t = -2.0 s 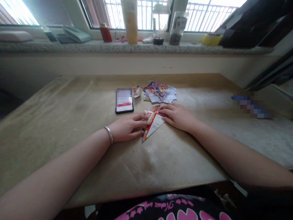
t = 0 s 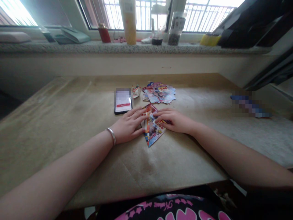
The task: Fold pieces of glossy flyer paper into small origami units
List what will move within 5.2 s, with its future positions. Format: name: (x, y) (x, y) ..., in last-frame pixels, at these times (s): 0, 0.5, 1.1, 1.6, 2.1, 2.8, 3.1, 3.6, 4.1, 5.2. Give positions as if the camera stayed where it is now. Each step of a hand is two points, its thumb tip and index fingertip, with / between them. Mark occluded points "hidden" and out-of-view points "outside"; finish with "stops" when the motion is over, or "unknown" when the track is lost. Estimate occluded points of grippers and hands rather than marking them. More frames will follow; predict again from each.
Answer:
glossy flyer paper square: (152, 124) (152, 125) (151, 124) (149, 120) (151, 115) (151, 115) (150, 115) (150, 113) (150, 116) (148, 118)
left hand: (145, 129)/(150, 118) (143, 127)/(149, 112) (138, 129)/(142, 125) (133, 125)/(131, 126) (135, 120)/(130, 123) (135, 120)/(128, 122) (130, 121)/(128, 122) (132, 121)/(130, 120) (130, 116)/(133, 113) (142, 130)/(146, 126)
right hand: (161, 124)/(155, 124) (162, 123)/(156, 124) (166, 123)/(159, 126) (167, 129)/(164, 127) (168, 120)/(170, 122) (163, 121)/(170, 121) (167, 121)/(171, 121) (168, 117)/(170, 117) (168, 117)/(167, 119) (162, 124)/(156, 124)

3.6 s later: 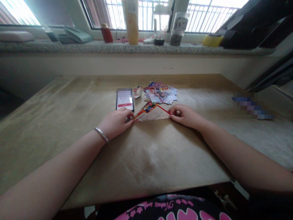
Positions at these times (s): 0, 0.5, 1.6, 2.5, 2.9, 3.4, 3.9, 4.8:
glossy flyer paper square: (152, 112) (152, 116) (150, 118) (149, 120) (148, 119) (147, 115) stops
left hand: (134, 120)/(132, 119) (133, 116)/(136, 113) (145, 130)/(148, 125) (144, 136)/(147, 132) (142, 137)/(140, 134) (151, 142)/(144, 132) (146, 128)/(140, 131) (141, 121)/(139, 121)
right hand: (170, 116)/(172, 117) (170, 116)/(169, 118) (164, 123)/(159, 124) (162, 125)/(156, 127) (160, 126)/(157, 128) (158, 125)/(154, 127) (159, 127)/(155, 129) (158, 123)/(152, 123)

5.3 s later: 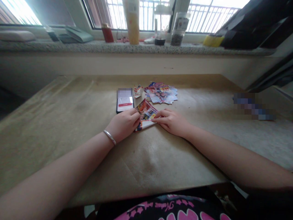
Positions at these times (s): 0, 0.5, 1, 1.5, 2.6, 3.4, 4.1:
left hand: (141, 120)/(139, 120) (143, 128)/(144, 124) (143, 127)/(143, 124) (144, 127)/(143, 124) (145, 127)/(146, 123) (147, 128)/(150, 123) (149, 133)/(152, 122)
right hand: (158, 122)/(152, 122) (159, 123)/(154, 122) (159, 123)/(155, 123) (159, 123)/(155, 122) (162, 121)/(161, 122) stops

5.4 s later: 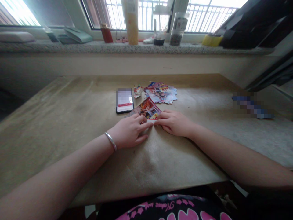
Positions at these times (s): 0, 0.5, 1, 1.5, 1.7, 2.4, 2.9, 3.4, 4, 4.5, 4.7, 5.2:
right hand: (161, 124)/(154, 125) (161, 125)/(155, 125) (165, 124)/(157, 125) (170, 121)/(164, 124) (171, 120)/(165, 123) (176, 118)/(171, 122) (178, 117)/(172, 121) (170, 121)/(166, 124) (177, 117)/(172, 122) (166, 124)/(157, 125) stops

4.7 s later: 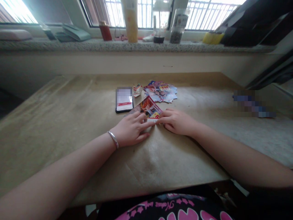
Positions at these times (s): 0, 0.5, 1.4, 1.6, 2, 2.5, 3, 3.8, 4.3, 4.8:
glossy flyer paper square: (149, 111) (149, 111) (149, 113) (149, 113) (149, 113) (148, 114) (148, 114) (154, 116) (158, 116) (158, 112)
left hand: (150, 135)/(155, 123) (146, 132)/(151, 126) (137, 127)/(144, 131) (134, 127)/(141, 132) (131, 127)/(138, 133) (129, 129)/(135, 134) (130, 129)/(133, 134) (144, 130)/(151, 127) (145, 128)/(149, 127) (145, 126)/(148, 116)
right hand: (164, 123)/(157, 125) (164, 122)/(157, 124) (166, 122)/(157, 125) (167, 121)/(158, 124) (167, 122)/(158, 125) (169, 119)/(162, 124) (174, 117)/(168, 122) (172, 111)/(163, 107) (169, 110)/(161, 109) (171, 111)/(164, 107)

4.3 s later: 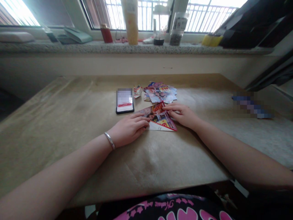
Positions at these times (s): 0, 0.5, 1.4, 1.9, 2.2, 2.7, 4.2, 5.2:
glossy flyer paper square: (158, 117) (158, 112) (154, 120) (156, 119) (159, 116) (161, 115) (167, 116) (165, 115)
left hand: (146, 128)/(149, 128) (145, 126)/(149, 117) (148, 128)/(151, 127) (143, 124)/(149, 125) (144, 125)/(149, 125) (145, 130)/(152, 123) (146, 134)/(155, 124) (148, 131)/(153, 126)
right hand: (169, 111)/(162, 110) (171, 112)/(164, 108) (162, 129)/(160, 129) (165, 126)/(160, 128) (168, 124)/(165, 124) (168, 121)/(168, 122) (171, 116)/(176, 118) (158, 119)/(161, 120)

